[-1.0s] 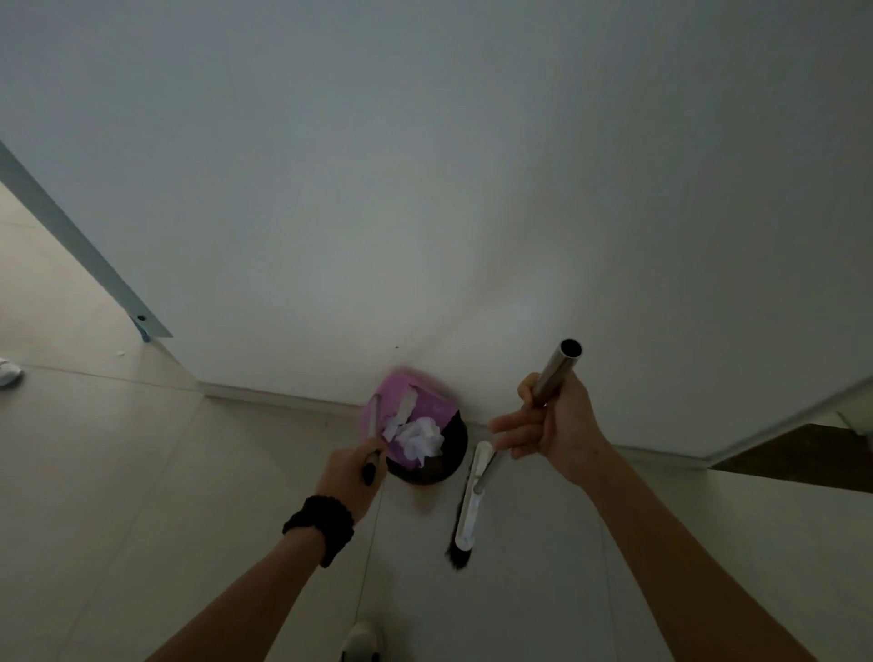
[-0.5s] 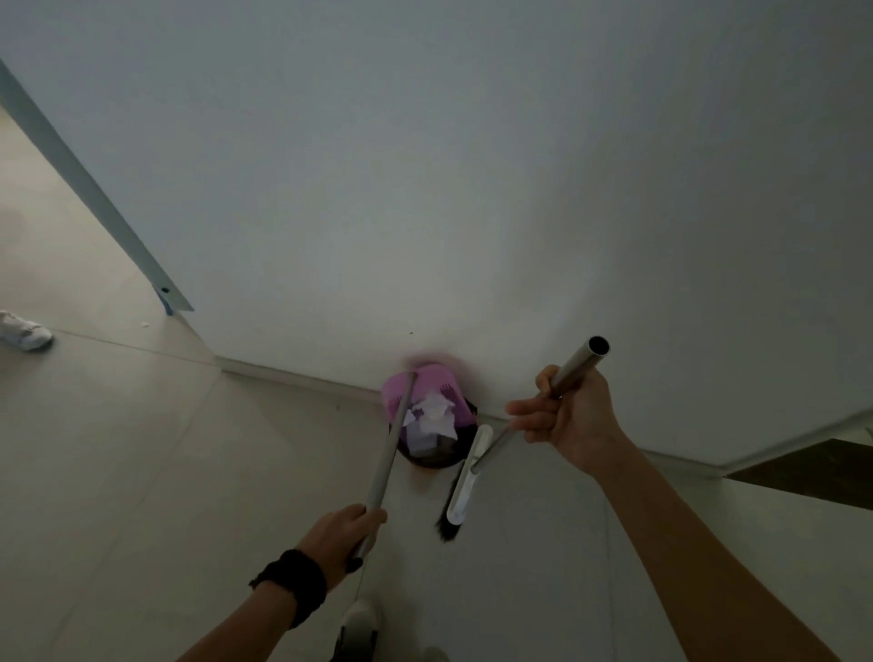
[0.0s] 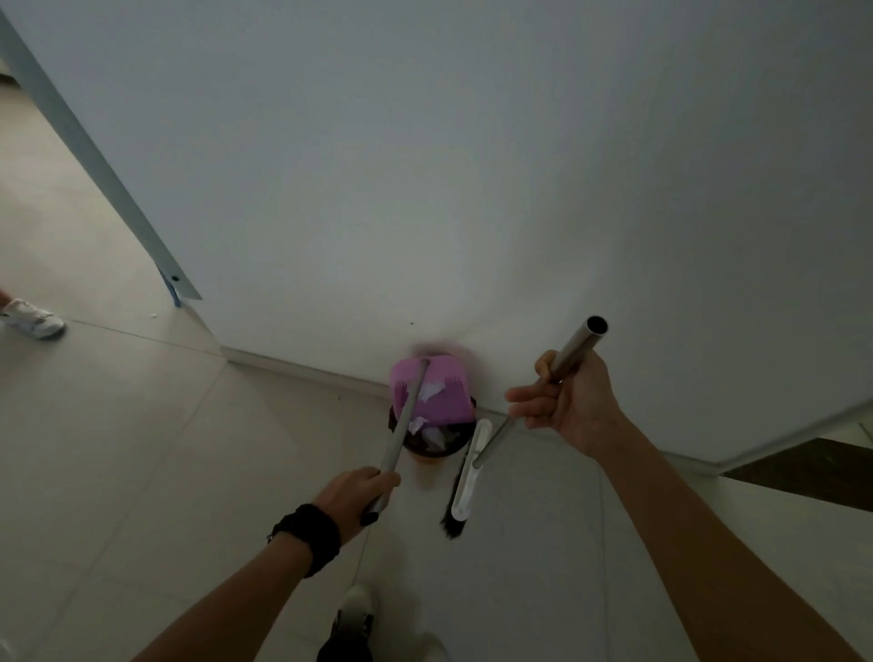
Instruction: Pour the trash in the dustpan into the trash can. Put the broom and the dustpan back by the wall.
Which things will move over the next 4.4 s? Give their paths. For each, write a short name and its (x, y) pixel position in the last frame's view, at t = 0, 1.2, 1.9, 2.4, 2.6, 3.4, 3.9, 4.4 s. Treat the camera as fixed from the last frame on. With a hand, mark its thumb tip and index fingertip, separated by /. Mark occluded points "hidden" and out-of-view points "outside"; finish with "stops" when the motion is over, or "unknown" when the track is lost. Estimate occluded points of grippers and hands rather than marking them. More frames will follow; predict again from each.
pink long-handled dustpan: (431, 390) (432, 394) (291, 395) (133, 369) (126, 334) (190, 323) stops
white broom with metal handle: (505, 429) (514, 456) (320, 393) (130, 276) (134, 258) (202, 275) (227, 274) (221, 274)
left hand: (375, 519)/(393, 489) (373, 515)/(389, 492) (219, 277)/(216, 281) (154, 237)/(141, 251) (149, 221)/(148, 231) (196, 274)/(194, 274) (213, 259)/(212, 260) (197, 278)/(199, 265)
right hand: (560, 351)/(545, 380) (573, 367)/(553, 405) (294, 231)/(303, 250) (124, 178)/(154, 200) (122, 178)/(164, 207) (215, 240)/(218, 250) (234, 238)/(242, 247) (217, 237)/(244, 238)

